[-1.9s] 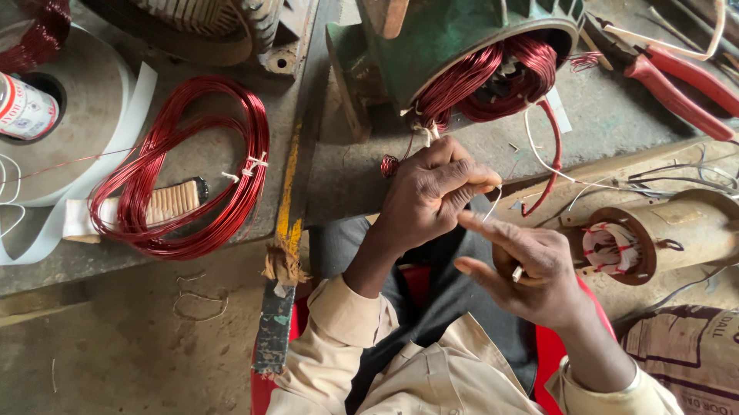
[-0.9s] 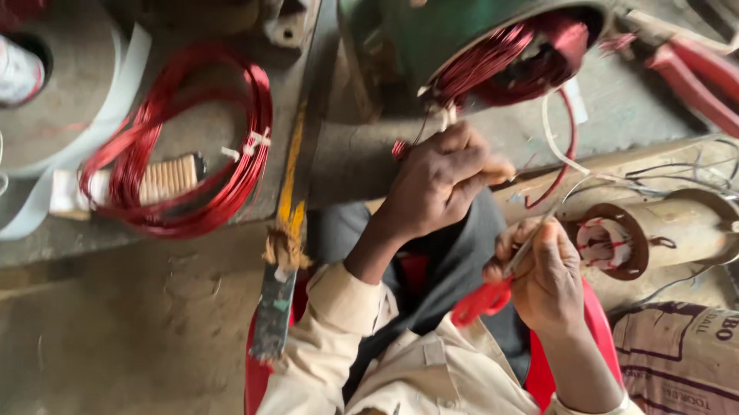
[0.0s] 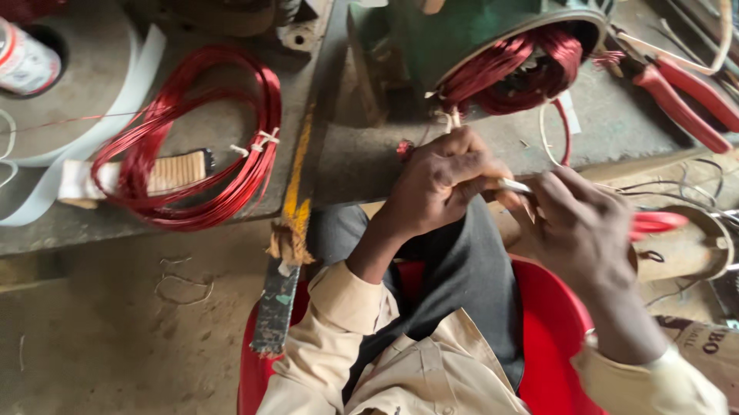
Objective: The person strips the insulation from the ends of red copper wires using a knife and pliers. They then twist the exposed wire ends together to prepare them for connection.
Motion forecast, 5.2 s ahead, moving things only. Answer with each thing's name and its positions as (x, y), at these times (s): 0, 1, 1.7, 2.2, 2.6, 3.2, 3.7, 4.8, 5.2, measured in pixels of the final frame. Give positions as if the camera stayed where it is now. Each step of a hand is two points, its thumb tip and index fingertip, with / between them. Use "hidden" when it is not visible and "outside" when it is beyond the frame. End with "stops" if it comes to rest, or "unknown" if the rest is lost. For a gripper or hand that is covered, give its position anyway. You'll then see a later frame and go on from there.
red-handled scissors: (589, 210) (535, 241) (479, 242) (481, 246) (547, 275) (574, 233) (670, 204) (610, 233) (518, 239)
right hand: (516, 198)/(541, 204) (499, 229)/(520, 185) (500, 211)/(516, 173) (513, 208)/(520, 169) (578, 225)/(587, 201) (536, 206)/(551, 189) (540, 216)/(577, 187) (524, 212)/(566, 200) (511, 186)/(499, 199)

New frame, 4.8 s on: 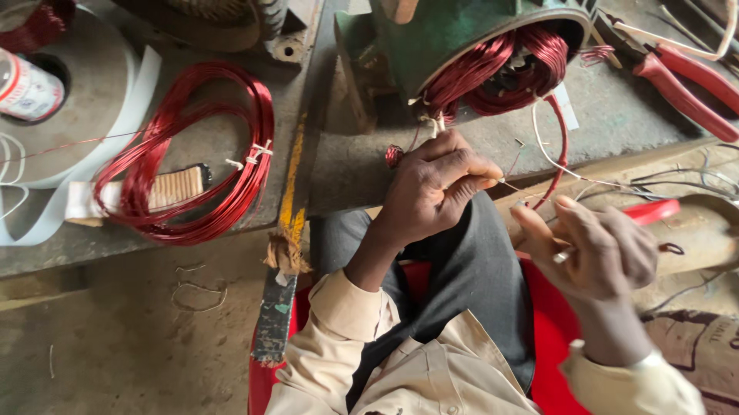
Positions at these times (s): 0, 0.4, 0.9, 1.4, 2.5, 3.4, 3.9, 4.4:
red-handled scissors: (612, 231) (519, 239) (583, 213) (544, 257) (479, 247) (647, 260) (621, 166) (656, 240)
thin copper lead wires with white sleeves: (502, 181) (495, 182) (504, 181) (504, 183) (496, 163) (501, 184) stops
left hand: (493, 179)/(493, 172) (491, 178)/(490, 171) (492, 175)/(495, 170) (493, 181)/(494, 174) (479, 182)/(495, 161) (490, 183)/(494, 174) (484, 180)/(498, 174) (495, 182)/(496, 176)
right hand: (523, 211)/(565, 198) (509, 185)/(498, 198) (506, 196)/(524, 175) (564, 212)/(527, 196) (512, 192)/(507, 166) (600, 236)/(631, 220) (493, 210)/(527, 178) (560, 257)/(562, 236)

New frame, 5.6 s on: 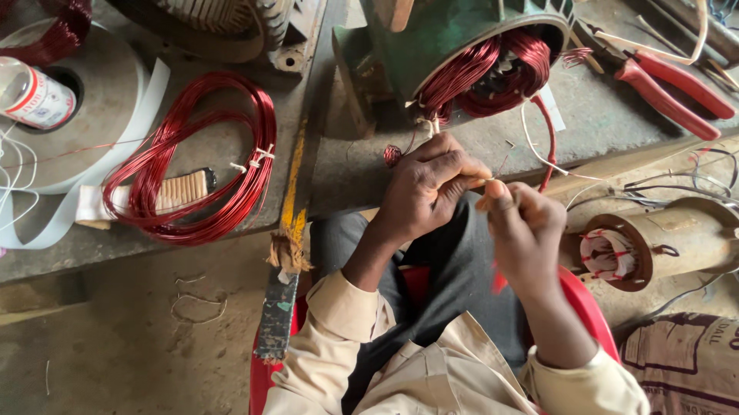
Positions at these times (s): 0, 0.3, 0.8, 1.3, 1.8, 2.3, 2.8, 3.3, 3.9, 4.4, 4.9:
red-handled scissors: (503, 236) (566, 211) (534, 268) (506, 323) (569, 223) (485, 262) (493, 257) (527, 224) (645, 161) (638, 262) (543, 257)
thin copper lead wires with white sleeves: (488, 180) (495, 180) (495, 180) (495, 183) (488, 191) (493, 170) (490, 164) (489, 186) stops
right hand: (496, 188)/(487, 209) (507, 194)/(527, 174) (563, 208)/(529, 210) (499, 290)/(487, 269) (535, 221)/(522, 203) (509, 222)/(509, 179) (520, 201)/(496, 175) (525, 208)/(535, 186) (530, 207)/(560, 180) (554, 280)/(548, 245) (483, 236)/(508, 194)

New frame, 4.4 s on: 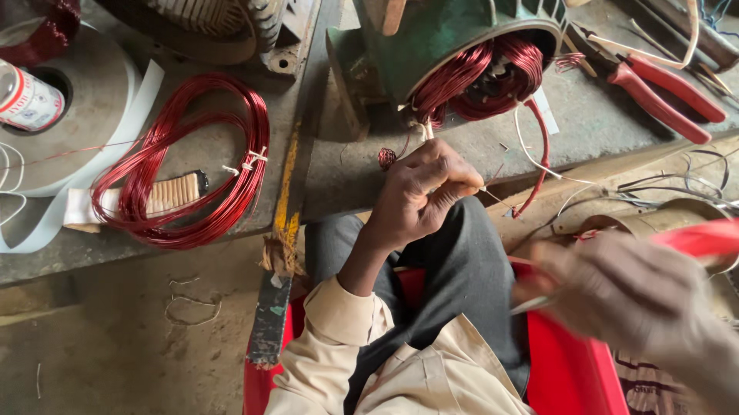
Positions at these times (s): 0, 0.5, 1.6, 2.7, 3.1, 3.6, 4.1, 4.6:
red-handled scissors: (629, 265) (536, 260) (555, 197) (497, 256) (528, 259) (526, 233) (548, 195) (618, 147)
right hand: (547, 283)/(541, 248) (476, 238)/(501, 197) (495, 186)/(498, 180) (493, 214)/(486, 185) (532, 206)/(532, 178) (516, 199)/(513, 195) (490, 204)/(505, 187) (500, 209)/(524, 179)

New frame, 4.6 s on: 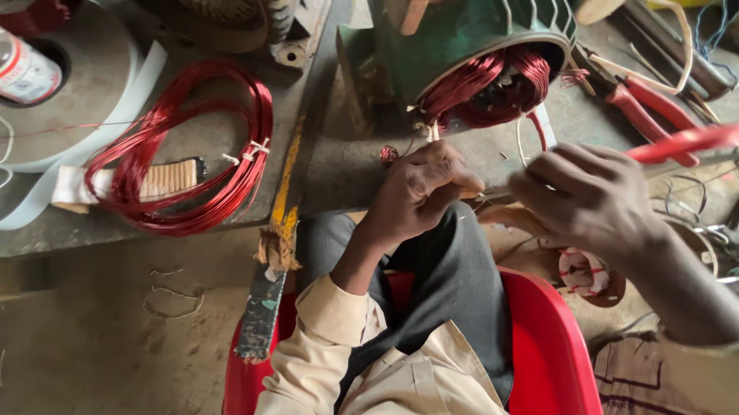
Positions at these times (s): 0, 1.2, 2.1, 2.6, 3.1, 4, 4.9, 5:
red-handled scissors: (612, 164) (520, 273) (483, 289) (480, 271) (551, 300) (532, 261) (597, 194) (621, 198)
thin copper lead wires with white sleeves: (480, 195) (487, 192) (495, 205) (489, 198) (488, 199) (475, 204) stops
left hand: (464, 186)/(476, 184) (480, 190)/(479, 183) (473, 198)/(484, 190) (467, 196)/(482, 186) (472, 197)/(479, 192) (472, 200)/(471, 193) (468, 197)/(474, 194) (468, 196)/(473, 191)
right hand: (495, 216)/(520, 189) (513, 242)/(519, 189) (518, 251)/(522, 221) (512, 226)/(519, 187) (596, 244)/(592, 217) (543, 223)/(537, 204) (486, 241)/(507, 224) (510, 247)/(530, 219)

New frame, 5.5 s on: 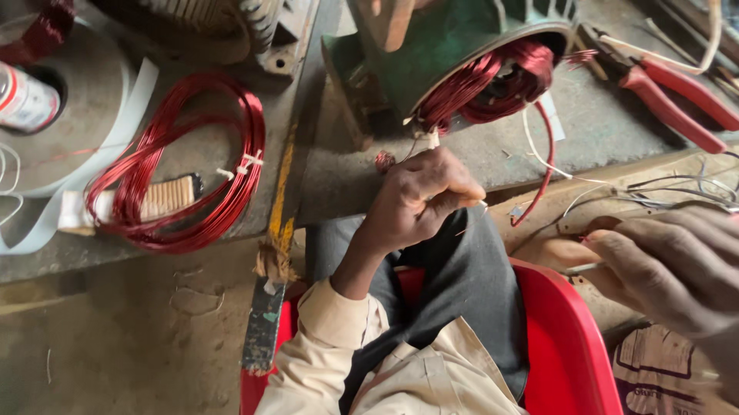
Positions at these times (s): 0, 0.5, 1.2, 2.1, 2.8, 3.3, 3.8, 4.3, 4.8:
red-handled scissors: (658, 251) (577, 213) (559, 224) (561, 243) (545, 201) (548, 284) (482, 280) (562, 303) (525, 284)
right hand: (569, 248)/(591, 240) (502, 190)/(513, 179) (503, 204)/(503, 215) (530, 216)/(515, 198) (480, 214)/(507, 201) (530, 244)/(534, 191) (504, 220)/(491, 188) (601, 258)/(604, 235) (567, 237)/(566, 224)

